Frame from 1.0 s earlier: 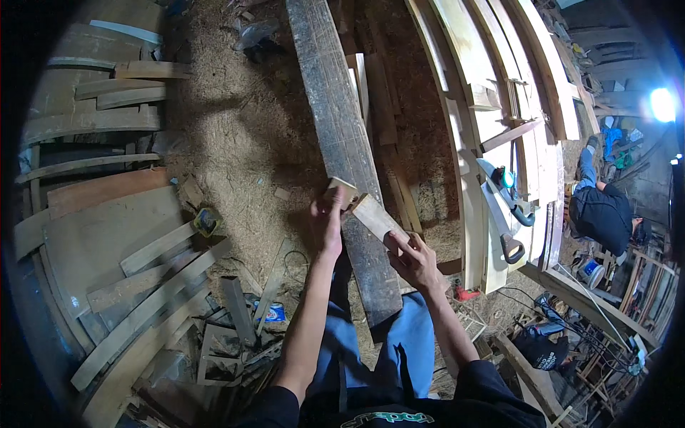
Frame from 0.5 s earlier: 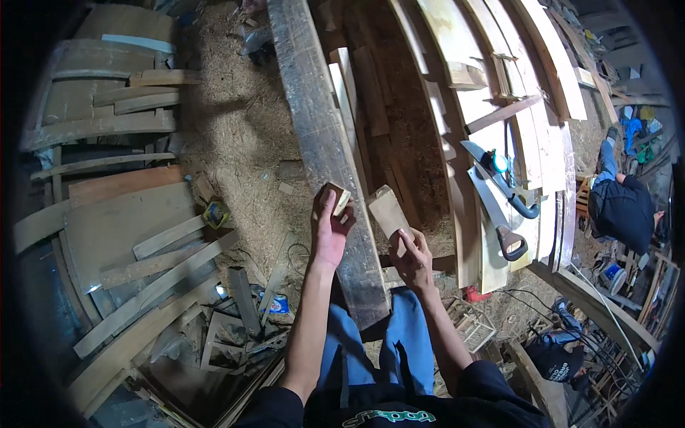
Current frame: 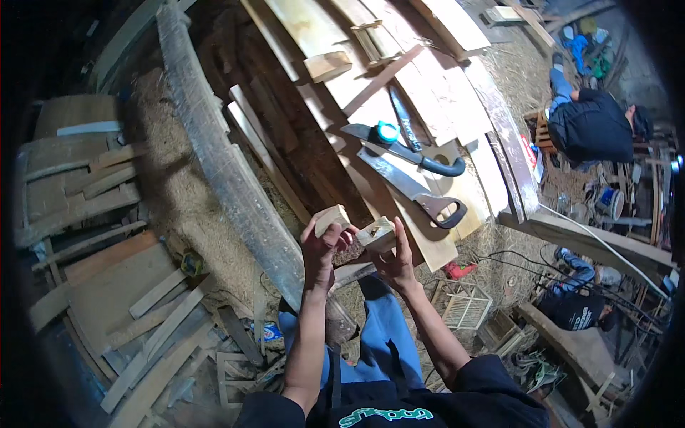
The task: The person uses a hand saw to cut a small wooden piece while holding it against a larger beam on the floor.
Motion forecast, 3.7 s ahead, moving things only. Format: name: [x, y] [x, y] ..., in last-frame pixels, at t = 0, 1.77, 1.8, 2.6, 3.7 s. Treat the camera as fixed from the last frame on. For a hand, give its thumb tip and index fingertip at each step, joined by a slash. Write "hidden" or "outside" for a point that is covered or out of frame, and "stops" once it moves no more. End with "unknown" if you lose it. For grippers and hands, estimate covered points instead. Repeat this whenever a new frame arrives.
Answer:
small wooden block: [332, 219] [273, 254] [268, 254] [274, 283] [332, 331]
long pale wooden piece: [378, 236] [339, 263] [333, 263] [286, 267] [286, 267]
left hand: [332, 221]/[337, 213] [277, 257]/[280, 255] [273, 258]/[275, 256] [276, 289]/[268, 275] [325, 341]/[330, 321]
right hand: [368, 254]/[391, 219] [329, 271]/[345, 244] [322, 272]/[337, 247] [281, 290]/[275, 273] [338, 334]/[342, 324]

